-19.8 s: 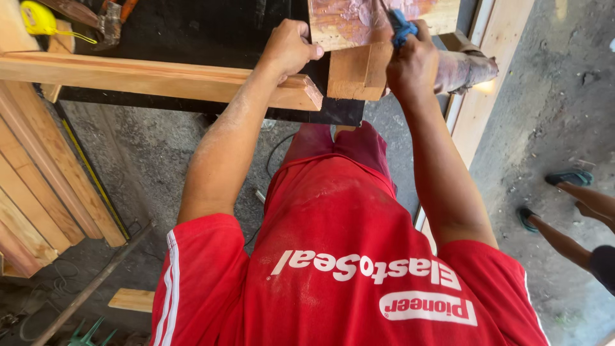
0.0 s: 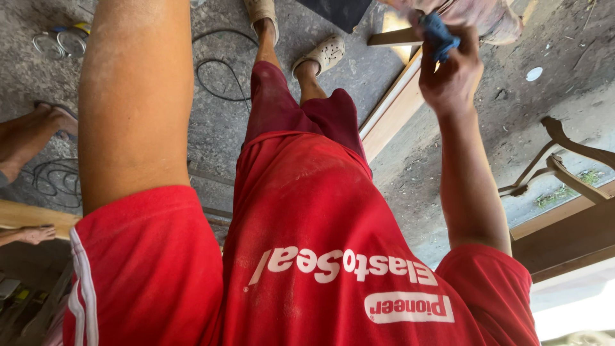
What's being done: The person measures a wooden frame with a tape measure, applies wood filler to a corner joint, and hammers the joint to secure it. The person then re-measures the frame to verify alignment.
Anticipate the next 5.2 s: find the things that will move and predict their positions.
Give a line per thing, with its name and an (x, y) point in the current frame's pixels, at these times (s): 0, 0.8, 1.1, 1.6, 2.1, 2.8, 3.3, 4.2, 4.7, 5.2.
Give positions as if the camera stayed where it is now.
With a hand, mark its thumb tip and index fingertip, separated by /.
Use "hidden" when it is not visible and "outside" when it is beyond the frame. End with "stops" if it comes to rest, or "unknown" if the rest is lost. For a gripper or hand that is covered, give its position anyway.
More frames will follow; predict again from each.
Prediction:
metal putty knife: hidden (521, 9) outside outside outside outside outside outside outside outside
long wide wooden frame jamb: hidden outside outside outside outside outside outside outside outside (576, 111)
short mitered wooden frame rail: hidden outside outside (187, 7) stops
right hand: (428, 32)/(429, 32) (503, 71)/(506, 48) (511, 43)/outside (483, 117)/(488, 113) (444, 1)/outside outside outside outside (407, 11)/outside (500, 72)/(516, 65)

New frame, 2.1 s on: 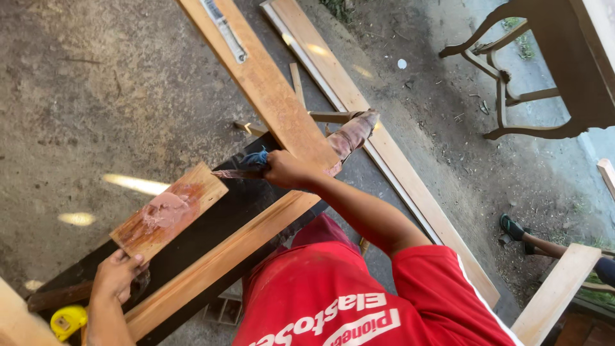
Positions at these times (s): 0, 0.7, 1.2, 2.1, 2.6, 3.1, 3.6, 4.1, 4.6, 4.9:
wooden mixing board with pink filler: (169, 213) (170, 202) (201, 211) (198, 195) stops
metal putty knife: (236, 174) (240, 178) (247, 170) (223, 187) (184, 219) (178, 215) (160, 233) stops
long wide wooden frame jamb: (259, 77) (259, 77) (259, 77) (259, 77) (259, 77) (325, 158) (307, 160) (295, 163) (288, 163) (287, 165)
short mitered wooden frame rail: (221, 261) (221, 261) (221, 261) (221, 261) (221, 261) (221, 261) (184, 260) (179, 254) (180, 257) (184, 249)
left hand: (141, 242)/(141, 234) (164, 251)/(139, 233) (185, 244)/(180, 204) (175, 229)/(161, 216) (173, 234)/(175, 234) (164, 220)/(159, 225) (262, 239)/(241, 201) (252, 225)/(246, 207) (253, 216)/(251, 208) (252, 214)/(251, 207)
right hand: (262, 171)/(258, 162) (261, 173)/(259, 172) (264, 165)/(262, 163) (241, 182)/(239, 182) (252, 187)/(252, 180) (340, 145)/(342, 137) (307, 148)/(310, 141) (288, 160)/(301, 142) (286, 160)/(283, 144) (285, 161)/(284, 146)

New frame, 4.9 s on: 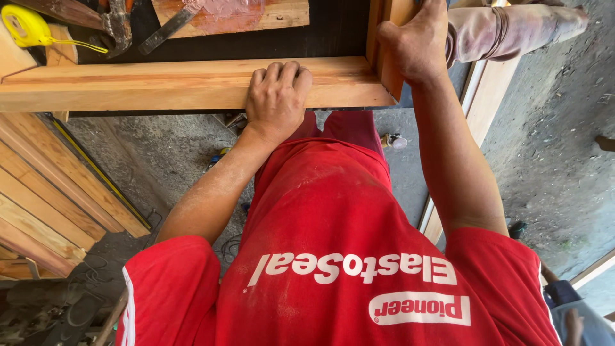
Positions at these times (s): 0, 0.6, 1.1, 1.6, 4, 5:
claw hammer with wooden handle: (77, 13) hidden hidden hidden (207, 188) (253, 159)
long wide wooden frame jamb: (389, 43) (428, 57) stops
short mitered wooden frame rail: (192, 86) (144, 22) stops
left hand: (299, 84)/(302, 73) (273, 100)/(261, 47) unknown
right hand: (388, 26)/outside (491, 28)/outside (466, 147)/(476, 123) (193, 233)/(163, 213) (286, 195)/(288, 197) (268, 175)/(280, 175)

